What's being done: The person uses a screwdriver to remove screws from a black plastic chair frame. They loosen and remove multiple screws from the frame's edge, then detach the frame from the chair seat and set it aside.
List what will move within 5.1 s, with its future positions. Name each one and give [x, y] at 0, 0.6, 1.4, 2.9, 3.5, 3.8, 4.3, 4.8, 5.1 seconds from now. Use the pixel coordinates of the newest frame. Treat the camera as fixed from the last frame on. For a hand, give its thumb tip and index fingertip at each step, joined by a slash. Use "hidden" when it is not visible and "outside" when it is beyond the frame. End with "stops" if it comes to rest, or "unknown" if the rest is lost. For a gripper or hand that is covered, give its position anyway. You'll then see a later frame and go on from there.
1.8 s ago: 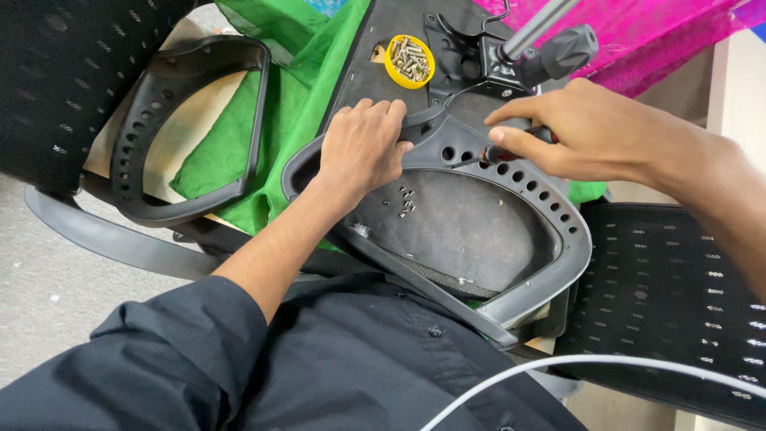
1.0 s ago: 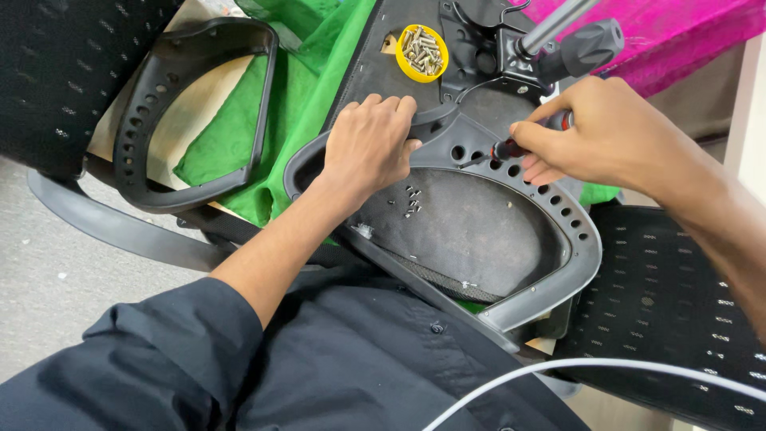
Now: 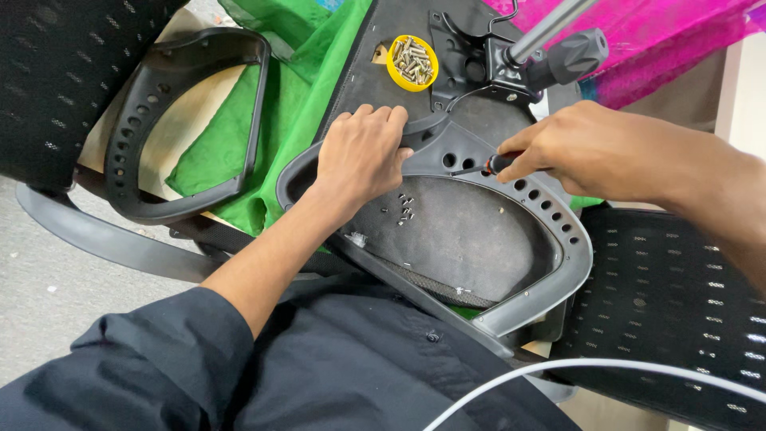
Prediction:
red and black screwdriver: [503, 162] [517, 155] [508, 154] [511, 151] [518, 157] [518, 162] [520, 163] [519, 150] [515, 149]
right hand: [565, 177]/[495, 171] [501, 187]/[522, 145] [511, 173]/[499, 144] [502, 161]/[499, 154] [529, 179]/[498, 152] [582, 179]/[516, 173] [506, 188]/[518, 152] [518, 160]/[520, 141] [516, 161]/[515, 133]

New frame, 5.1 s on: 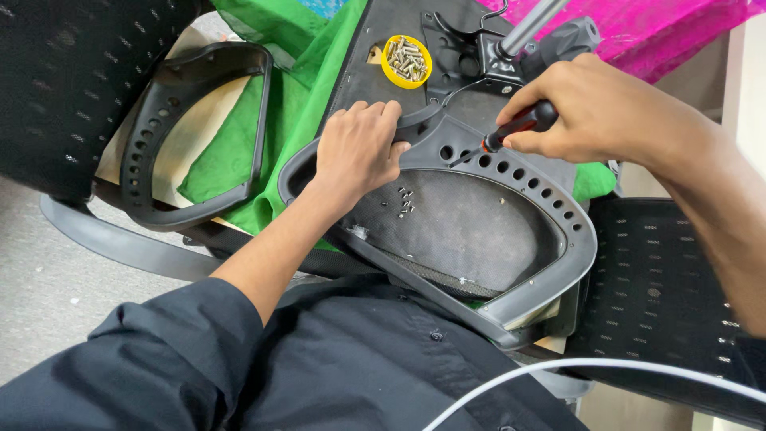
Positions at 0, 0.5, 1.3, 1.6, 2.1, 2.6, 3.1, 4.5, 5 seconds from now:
red and black screwdriver: [505, 134] [498, 144] [513, 131] [509, 136] [505, 141] [514, 141] [518, 136] [528, 132] [515, 142]
left hand: [404, 149]/[386, 129] [403, 151]/[385, 130] [404, 152]/[385, 132] [403, 152]/[385, 132] [404, 152]/[385, 132] [406, 151]/[386, 132] [423, 141]/[421, 105] [429, 151]/[456, 176] [436, 152]/[459, 178]
right hand: [506, 146]/[505, 120] [539, 153]/[481, 134] [504, 138]/[511, 123] [514, 156]/[502, 128] [506, 172]/[491, 126] [512, 149]/[513, 128] [499, 151]/[507, 98] [550, 122]/[561, 88] [512, 133]/[530, 117]

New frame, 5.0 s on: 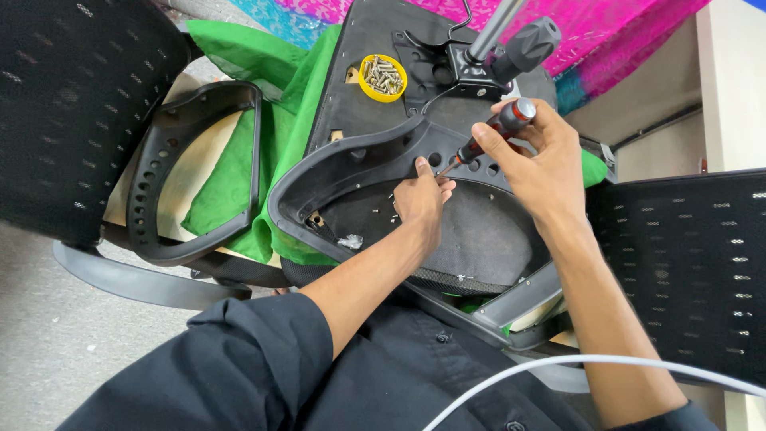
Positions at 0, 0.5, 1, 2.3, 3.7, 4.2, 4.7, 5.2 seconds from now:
red and black screwdriver: [485, 139] [510, 124] [494, 133] [486, 142] [489, 151] [494, 161] [496, 172] [544, 185]
left hand: [419, 158]/[446, 181] [418, 160]/[442, 181] [418, 161]/[442, 181] [418, 161]/[442, 183] [418, 162]/[442, 183] [418, 161]/[441, 181] [417, 161]/[440, 182] [441, 170]/[446, 182]
right hand: [479, 131]/[495, 114] [521, 101]/[538, 80] [505, 109]/[520, 91] [495, 146]/[496, 96] [493, 163]/[506, 118] [487, 164]/[510, 133] [495, 185]/[517, 156] [545, 197]/[574, 165]

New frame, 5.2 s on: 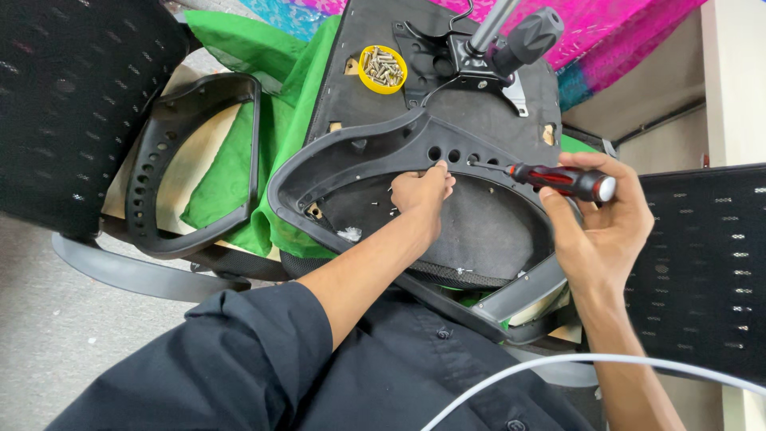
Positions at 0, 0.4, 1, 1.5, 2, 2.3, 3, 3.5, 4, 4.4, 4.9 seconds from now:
red and black screwdriver: [545, 177] [553, 197] [540, 203] [528, 178] [456, 142] [418, 127] [389, 127] [387, 135] [391, 123] [393, 128] [406, 135]
black plastic armrest frame with holes: [464, 158] [464, 158] [464, 158] [464, 158] [448, 158] [441, 159] [437, 153] [445, 155] [439, 158] [430, 159] [421, 161]
small metal screw: hidden [460, 183] [450, 195] [399, 206] [419, 210] stops
left hand: [441, 164]/[446, 176] [435, 172]/[445, 175] [448, 187]/[449, 189] [397, 213]/[403, 200] [342, 160]/[336, 125] [337, 167]/[325, 137] stops
right hand: [546, 189]/[575, 157] [565, 209]/[601, 176] [572, 215]/[594, 185] [559, 176]/[581, 149] [462, 138]/[492, 97] [419, 124]/[440, 79] [393, 133]/[383, 89] [392, 150]/[377, 105] [390, 108]/[388, 87] [415, 89]/[400, 107] [435, 83]/[428, 128]

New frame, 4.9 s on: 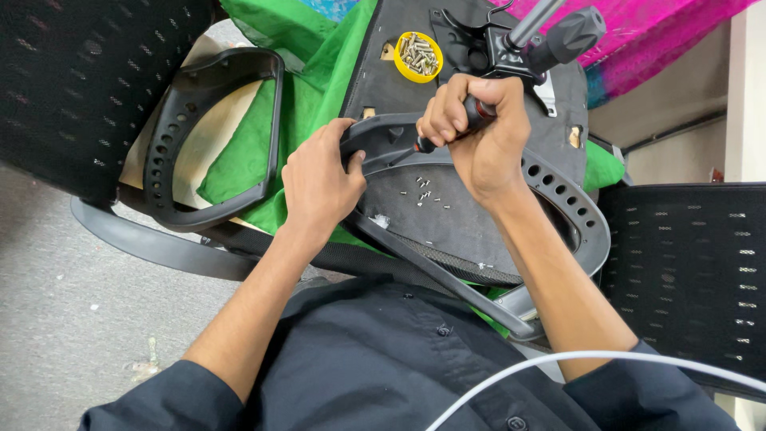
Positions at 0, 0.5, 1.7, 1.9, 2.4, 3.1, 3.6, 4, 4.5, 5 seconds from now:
red and black screwdriver: [445, 129] [432, 124] [414, 124] [422, 117] [436, 122] [446, 130] [436, 120] [433, 122] [433, 121] [435, 103]
black plastic armrest frame with holes: [448, 156] [447, 154] [492, 158] [455, 157] [465, 162] [464, 162] [470, 161] [474, 163] [473, 160] [476, 154]
left hand: [359, 155]/[349, 123] [357, 156]/[347, 125] [397, 154]/[399, 143] [400, 154]/[403, 141] [408, 159]/[402, 147] [436, 156]/[421, 128] [430, 144]/[401, 138] [444, 157]/[422, 121] [423, 146]/[415, 120] [420, 140]/[396, 131]
right hand: [484, 77]/[469, 124] [458, 73]/[449, 98] [419, 75]/[397, 98] [434, 74]/[424, 94] [432, 144]/[430, 110] [455, 150]/[424, 130] [420, 130]/[425, 108] [443, 132]/[419, 116] [446, 135]/[407, 104] [430, 120]/[431, 96]

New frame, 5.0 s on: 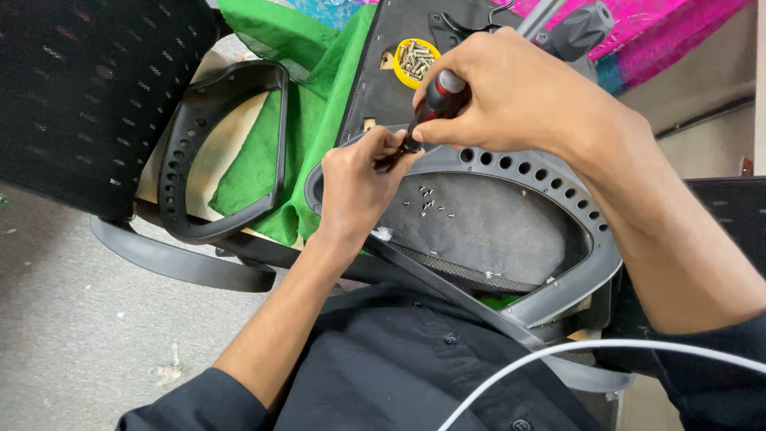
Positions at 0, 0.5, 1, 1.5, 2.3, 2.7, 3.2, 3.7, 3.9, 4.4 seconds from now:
red and black screwdriver: [429, 116] [430, 123] [421, 140] [422, 130] [428, 132] [417, 138] [443, 119] [426, 124] [424, 127] [418, 129]
black plastic armrest frame with holes: [476, 162] [476, 164] [462, 168] [475, 165] [473, 163] [455, 168] [471, 161] stops
left hand: [418, 152]/[393, 144] [422, 160]/[417, 119] [419, 168]/[401, 149] [420, 158]/[394, 148] [416, 164]/[414, 141] [418, 165]/[407, 134] [431, 158]/[422, 134] [428, 164]/[400, 140] [414, 169]/[400, 123] [408, 156]/[410, 131]
right hand: [424, 134]/[424, 108] [441, 149]/[418, 123] [436, 156]/[403, 139] [424, 153]/[424, 127] [451, 141]/[420, 145] [420, 139]/[388, 115] [430, 141]/[456, 114] [438, 144]/[416, 119] [437, 146]/[409, 126] [437, 139]/[398, 136]

